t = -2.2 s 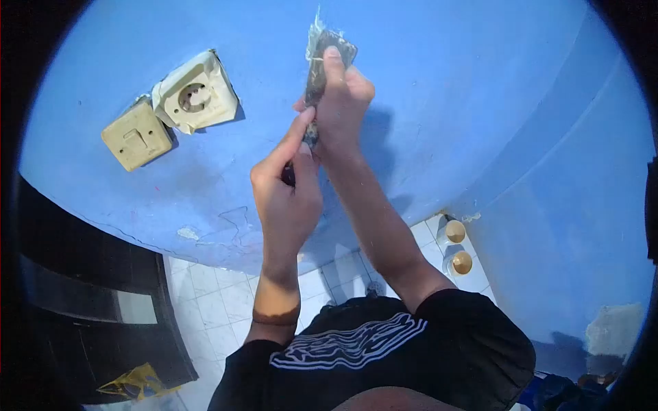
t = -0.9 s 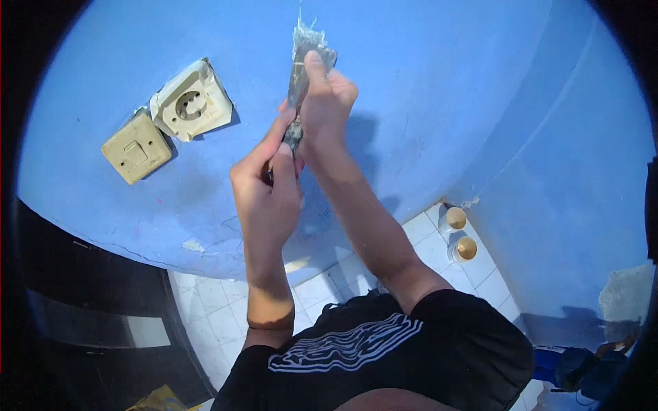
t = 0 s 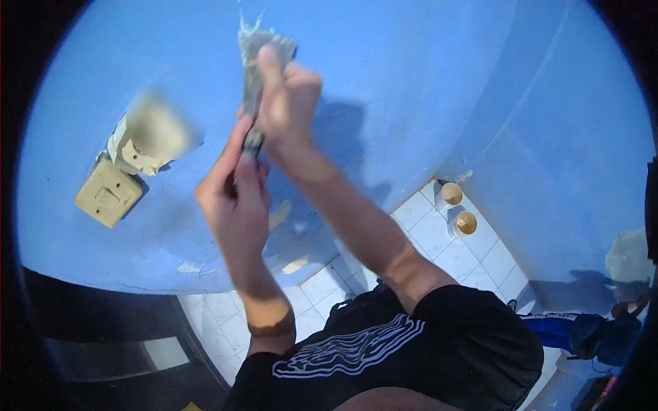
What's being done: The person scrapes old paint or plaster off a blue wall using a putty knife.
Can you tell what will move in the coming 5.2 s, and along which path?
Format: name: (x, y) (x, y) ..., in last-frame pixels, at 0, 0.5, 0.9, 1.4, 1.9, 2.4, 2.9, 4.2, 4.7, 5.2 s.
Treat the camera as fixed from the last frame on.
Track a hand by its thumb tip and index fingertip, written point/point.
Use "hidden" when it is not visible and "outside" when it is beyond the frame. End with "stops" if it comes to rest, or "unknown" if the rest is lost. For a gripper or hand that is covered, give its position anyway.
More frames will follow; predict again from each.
metal putty knife with black handle: (253, 115) (261, 117) (263, 143) (268, 117) (258, 127) (264, 136) (263, 111) (270, 132) (276, 106) (277, 129)
left hand: (245, 155)/(250, 120) (253, 164)/(253, 126) (252, 182)/(252, 143) (261, 165)/(258, 124) (257, 170)/(251, 127) (263, 186)/(256, 143) (253, 163)/(253, 118) (266, 173)/(263, 129) (274, 150)/(268, 110) (278, 163)/(272, 127)
right hand: (271, 44)/(258, 84) (271, 55)/(257, 85) (272, 68)/(262, 101) (273, 54)/(260, 87) (264, 56)/(249, 86) (268, 66)/(252, 97) (272, 47)/(254, 78) (274, 64)/(266, 91) (276, 39)/(273, 70) (273, 59)/(267, 89)

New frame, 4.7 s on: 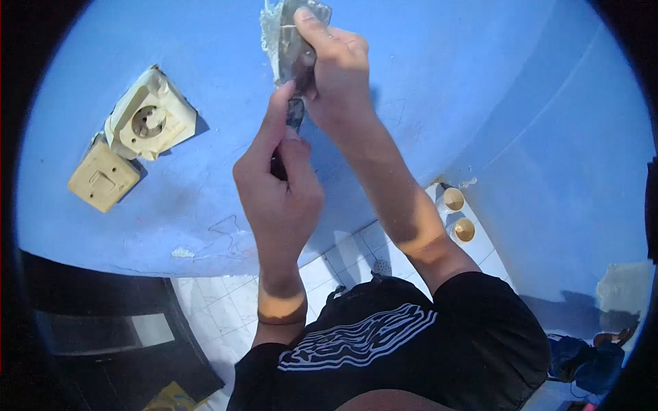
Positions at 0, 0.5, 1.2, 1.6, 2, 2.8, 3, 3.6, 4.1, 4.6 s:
metal putty knife with black handle: (296, 87) (293, 113) (285, 100) (300, 94) (305, 107) (311, 91) (322, 108) (310, 247) (298, 216) (246, 186)
left hand: (288, 134)/(286, 90) (290, 149)/(287, 110) (285, 144)/(281, 108) (302, 140)/(299, 106) (311, 146)/(303, 109) (318, 135)/(313, 93) (326, 163)/(318, 123) (304, 259)/(303, 251) (288, 245)/(285, 234) (209, 265)/(237, 278)
right hand: (304, 17)/(297, 49) (298, 38)/(287, 69) (281, 34)/(286, 66) (290, 31)/(285, 59) (288, 30)/(301, 73) (290, 17)/(287, 43) (312, 63)/(314, 94) (411, 259)/(411, 256) (264, 194)/(291, 191) (201, 163)/(243, 168)

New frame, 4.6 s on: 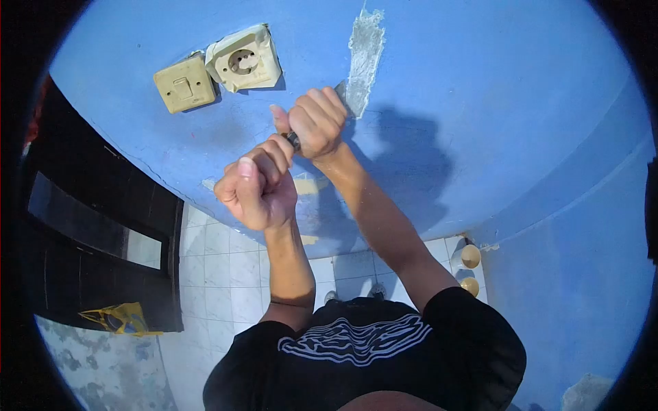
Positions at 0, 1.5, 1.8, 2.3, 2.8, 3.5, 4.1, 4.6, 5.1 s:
metal putty knife with black handle: (298, 136) (316, 124) (317, 122) (370, 149) (361, 162) (360, 169) (358, 178) (351, 170) (354, 170)
left hand: (246, 169)/(257, 198) (279, 148)/(272, 177) (279, 143)/(274, 175) (344, 143)/(336, 171) (309, 188)/(311, 178) (355, 186)/(356, 170) (353, 195)/(351, 179) (347, 185)/(346, 172) (348, 186)/(348, 171)
right hand: (271, 107)/(300, 126) (306, 94)/(322, 119) (305, 91)/(323, 116) (358, 121)/(370, 132) (377, 127)/(362, 135) (376, 129)/(364, 143) (376, 139)/(362, 150) (375, 133)/(362, 142) (378, 131)/(362, 142)

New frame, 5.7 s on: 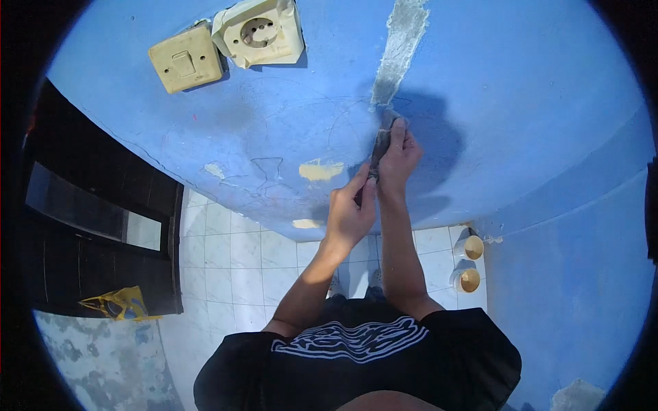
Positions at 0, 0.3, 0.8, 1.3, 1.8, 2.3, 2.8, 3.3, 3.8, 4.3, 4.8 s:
metal putty knife with black handle: (375, 164) (377, 160) (377, 150) (367, 157) (371, 158) (351, 161) (359, 153) (369, 153) (381, 163) (384, 146) (376, 159)
left hand: (369, 180)/(366, 165) (370, 178)/(367, 162) (370, 169)/(367, 152) (353, 184)/(354, 161) (357, 182)/(359, 159) (338, 180)/(345, 157) (346, 174)/(353, 149) (354, 176)/(355, 151) (378, 177)/(375, 150) (375, 164)/(374, 133) (374, 172)/(372, 143)
right hand: (400, 120)/(382, 131) (403, 116)/(382, 126) (408, 107)/(386, 118) (399, 113)/(378, 123) (402, 114)/(385, 125) (335, 143)/(351, 142) (327, 134)/(359, 136) (395, 175)/(407, 164) (401, 251)/(403, 249) (399, 109)/(376, 123) (395, 118)/(374, 135)

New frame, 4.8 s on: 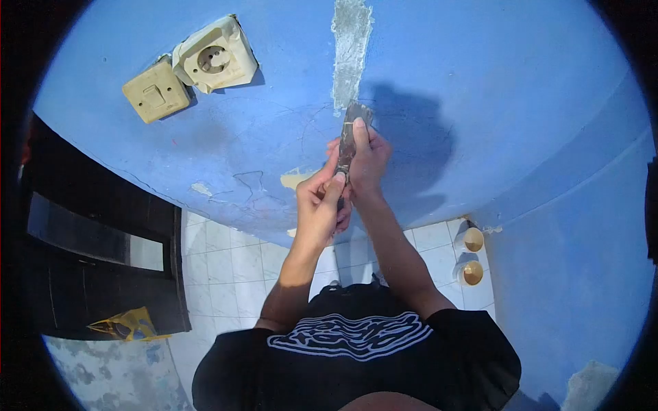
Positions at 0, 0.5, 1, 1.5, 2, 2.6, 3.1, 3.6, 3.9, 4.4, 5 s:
metal putty knife with black handle: (344, 162) (344, 160) (339, 163) (347, 163) (336, 157) (344, 154) (341, 150) (340, 151) (344, 149) (340, 154) (345, 143)
left hand: (343, 176)/(339, 147) (339, 175)/(339, 148) (334, 174)/(336, 149) (334, 188)/(336, 159) (324, 179)/(326, 155) (332, 179)/(335, 156) (332, 176)/(334, 152) (325, 180)/(330, 156) (330, 177)/(336, 152) (327, 181)/(334, 157) (329, 175)/(335, 150)
right hand: (359, 119)/(342, 139) (361, 119)/(340, 140) (360, 118)/(338, 138) (371, 120)/(353, 136) (359, 110)/(341, 125) (367, 106)/(347, 128) (369, 102)/(348, 123) (363, 104)/(344, 126) (369, 100)/(348, 123) (366, 102)/(344, 122) (370, 96)/(346, 120)

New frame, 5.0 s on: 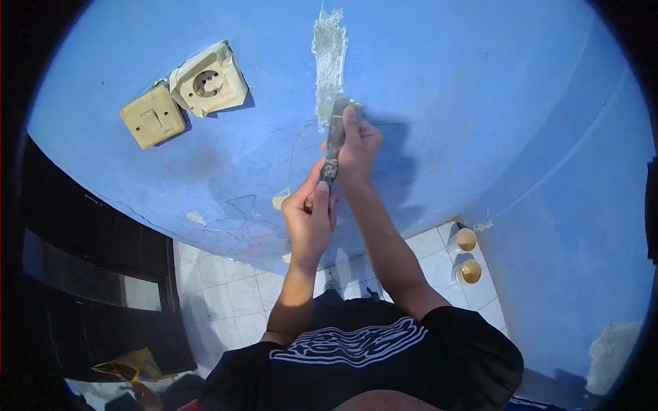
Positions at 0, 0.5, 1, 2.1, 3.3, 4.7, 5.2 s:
metal putty knife with black handle: (333, 154) (335, 152) (333, 157) (337, 143) (336, 141) (335, 137) (332, 143)
left hand: (321, 186)/(324, 162) (328, 181)/(330, 157) (326, 182)/(326, 157) (328, 172)/(329, 147) (330, 170)/(328, 144) (325, 165)/(327, 141) (326, 172)/(325, 148)
right hand: (351, 108)/(331, 134) (357, 106)/(338, 128) (353, 102)/(335, 124) (352, 93)/(341, 123) (354, 88)/(349, 120) (354, 85)/(343, 116) (348, 91)/(340, 123)

